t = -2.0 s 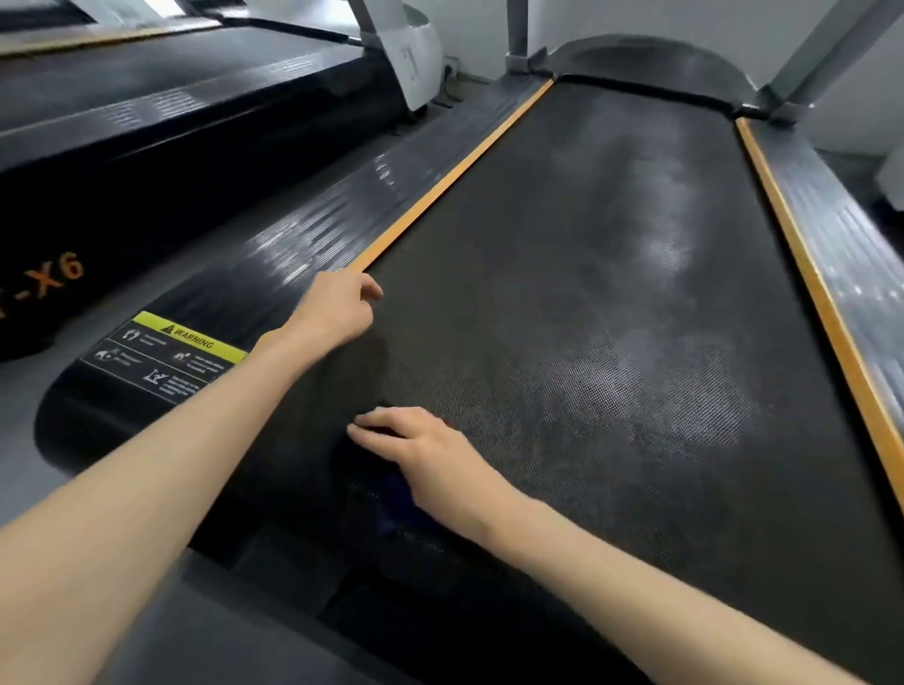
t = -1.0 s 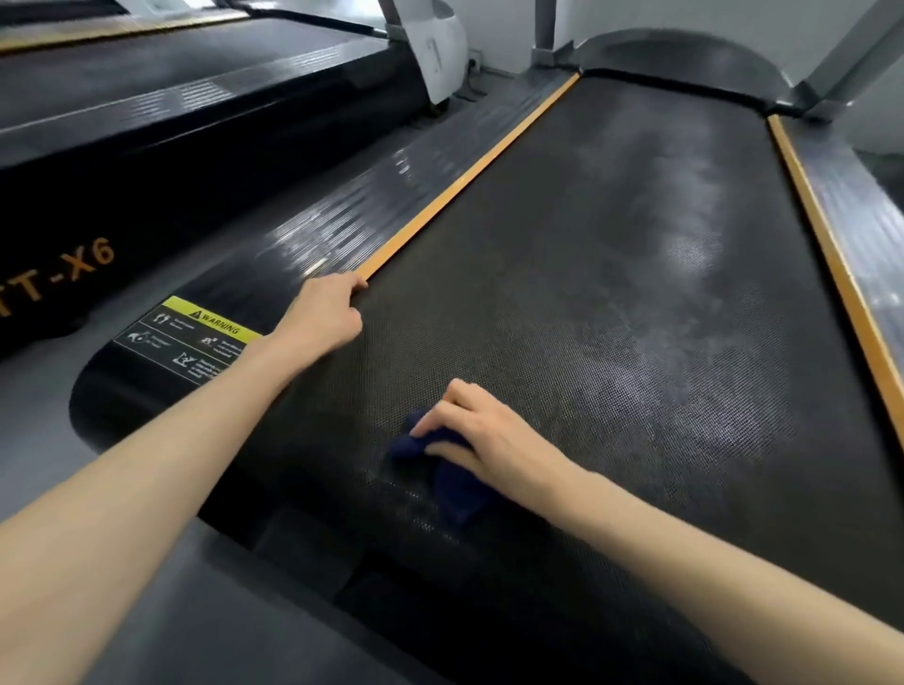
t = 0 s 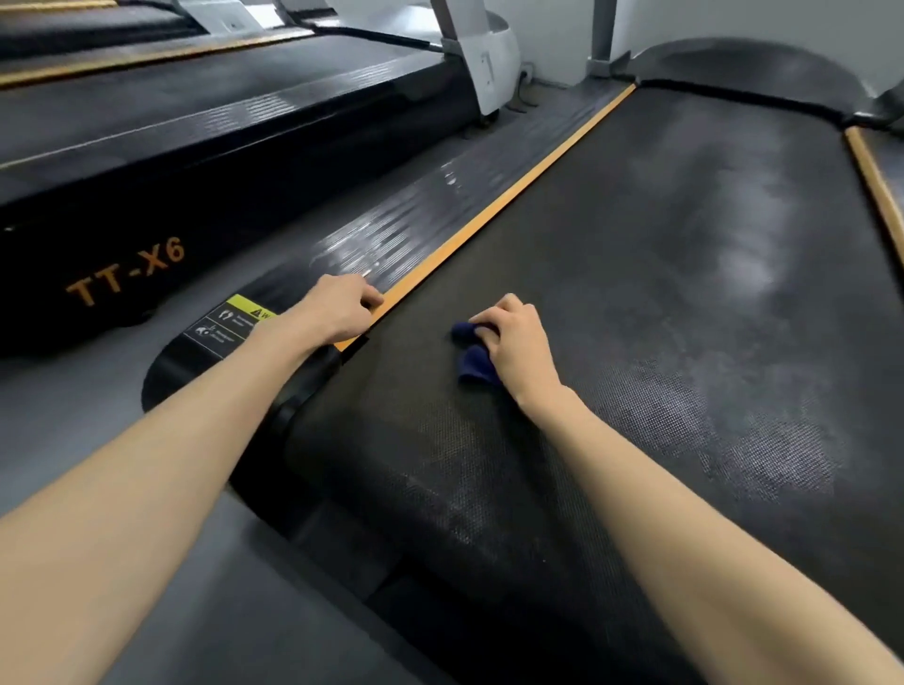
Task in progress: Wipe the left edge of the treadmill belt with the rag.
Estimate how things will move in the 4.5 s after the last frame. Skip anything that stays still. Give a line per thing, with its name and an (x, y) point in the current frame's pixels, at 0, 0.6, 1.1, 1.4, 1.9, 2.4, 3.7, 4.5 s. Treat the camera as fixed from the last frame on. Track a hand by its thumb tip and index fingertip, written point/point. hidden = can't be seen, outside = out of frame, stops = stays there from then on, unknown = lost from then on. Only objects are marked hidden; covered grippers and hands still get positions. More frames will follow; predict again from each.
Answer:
dark blue rag: (476, 356) (411, 371) (409, 332) (464, 274) (360, 395) (400, 371) (708, 402) (621, 311)
left hand: (345, 305)/(384, 297) (343, 301)/(383, 290) (347, 306)/(386, 296) (342, 301)/(387, 303) (337, 300)/(382, 292) (342, 307)/(384, 281) (596, 316)/(633, 296) (658, 303)/(658, 280)
right hand: (481, 325)/(471, 322) (413, 334)/(395, 336) (416, 311)/(394, 308) (475, 254)/(460, 253) (366, 369)/(344, 370) (397, 340)/(392, 337) (719, 389)/(715, 387) outside

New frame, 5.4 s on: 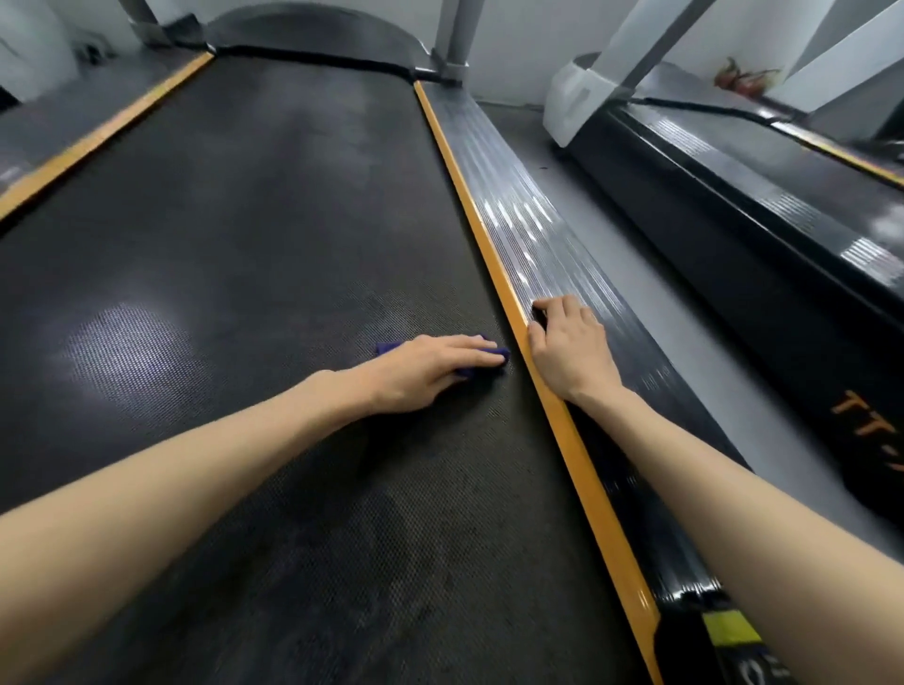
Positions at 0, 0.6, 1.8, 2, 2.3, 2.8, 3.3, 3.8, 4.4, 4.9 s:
dark blue rag: (449, 362) (457, 388) (449, 400) (451, 391) (492, 482) (468, 483) (464, 497) (469, 509) (517, 608) (492, 532)
left hand: (458, 371)/(498, 353) (425, 383)/(479, 367) (459, 412)/(496, 387) (483, 405)/(504, 383) (497, 491)/(529, 465) (478, 507)/(522, 489) (490, 536)/(540, 502) (506, 544)/(533, 520) (544, 663)/(602, 647) (508, 567)/(565, 545)
right hand: (531, 315)/(535, 301) (536, 318)/(537, 302) (582, 407)/(568, 367) (583, 403)/(566, 368) (584, 405)/(571, 368) (583, 408)/(574, 366) stops

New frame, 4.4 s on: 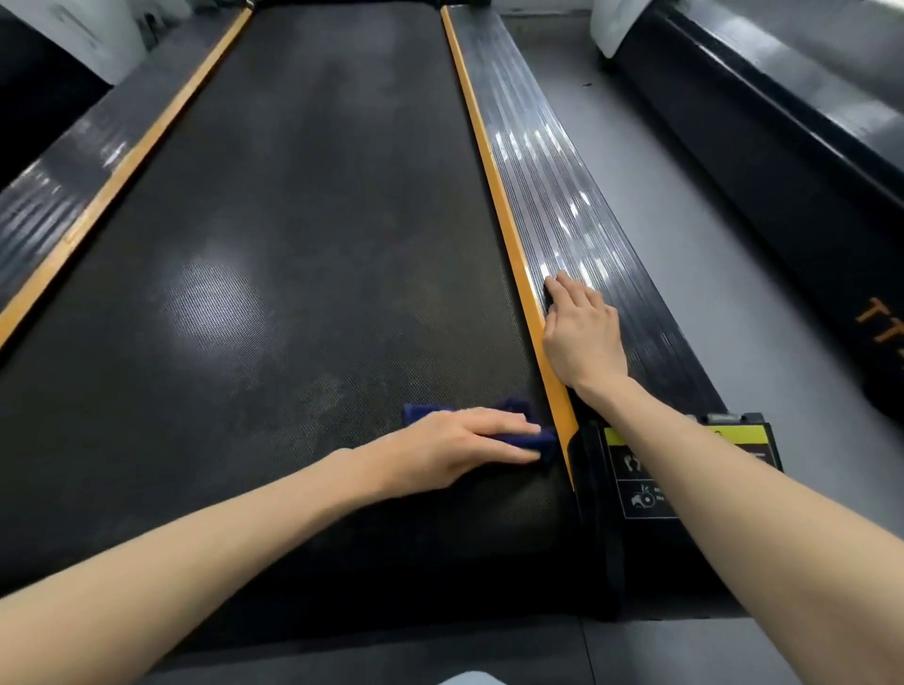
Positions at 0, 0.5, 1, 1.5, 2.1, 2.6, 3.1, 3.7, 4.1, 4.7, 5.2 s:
dark blue rag: (480, 427) (470, 384) (434, 309) (398, 265) (389, 314) (236, 367) (242, 401) (159, 443) (343, 454) (189, 470) (218, 447)
left hand: (497, 458)/(538, 451) (480, 407)/(521, 393) (457, 299)/(476, 285) (429, 242)/(442, 229) (420, 301)/(438, 283) (267, 348)/(277, 321) (273, 397)/(284, 350) (194, 442)/(199, 398) (363, 455)/(387, 383) (213, 437)/(233, 411) (244, 414)/(261, 388)
right hand: (552, 304)/(551, 271) (552, 301)/(553, 270) (552, 302)/(553, 270) (554, 299)/(551, 268) (555, 301)/(553, 271) (553, 302)/(550, 275) (575, 343)/(558, 321) (573, 367)/(558, 337) (570, 371)/(555, 339) (568, 373)/(554, 340) (567, 372)/(556, 348)

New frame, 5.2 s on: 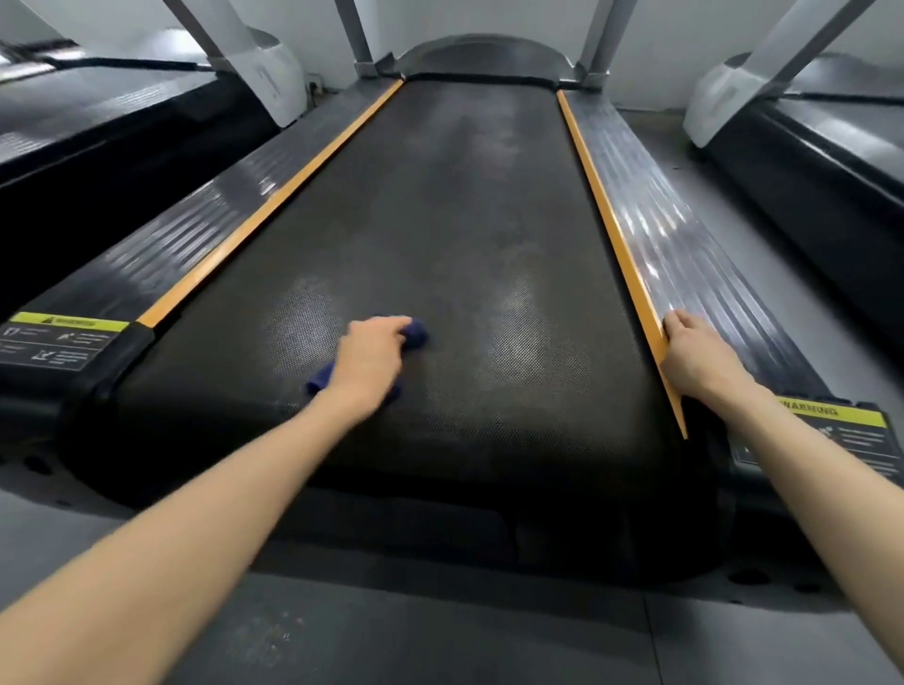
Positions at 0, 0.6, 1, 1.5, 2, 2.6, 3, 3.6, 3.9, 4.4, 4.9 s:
dark blue rag: (367, 360) (494, 363) (504, 330) (555, 324) (555, 316) (540, 325) (454, 286) (506, 356) (508, 383) (496, 386) (276, 347)
left hand: (395, 336)/(408, 322) (533, 358)/(551, 346) (533, 331)/(552, 318) (588, 322)/(607, 312) (591, 321)/(610, 312) (565, 332)/(589, 323) (480, 273)/(494, 259) (543, 342)/(560, 327) (502, 298)/(518, 307) (306, 278)/(354, 313) (85, 366)/(98, 335)
right hand: (676, 353)/(664, 335) (678, 351)/(665, 332) (671, 352)/(664, 328) (674, 347)/(668, 308) (671, 348)/(665, 313) (671, 348)/(664, 316) (671, 347)/(667, 308) (669, 341)/(665, 314) (516, 356)/(546, 339) (491, 399)/(510, 358) (278, 365)/(291, 337)

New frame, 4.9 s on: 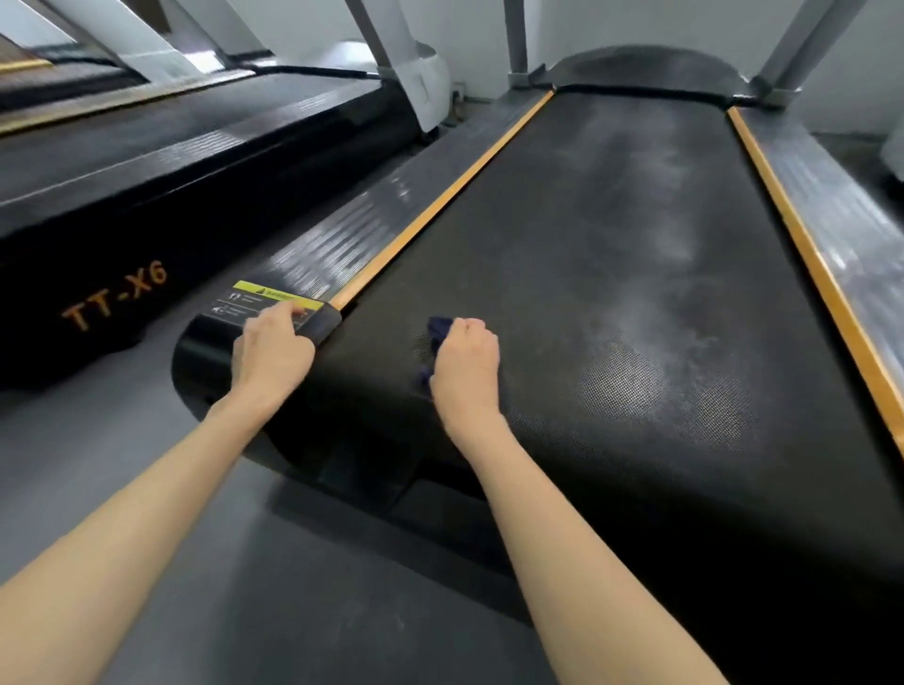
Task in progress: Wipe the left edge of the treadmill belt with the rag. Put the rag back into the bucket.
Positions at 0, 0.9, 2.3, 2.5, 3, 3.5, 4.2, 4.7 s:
dark blue rag: (441, 347) (382, 358) (296, 509) outside hidden hidden hidden hidden
left hand: (292, 339)/(301, 312) (277, 346)/(282, 318) (286, 450)/(295, 424) (5, 658)/(56, 595) unknown
right hand: (439, 365)/(455, 340) (347, 382)/(369, 343) (296, 483)/(298, 441) outside/(125, 535) unknown

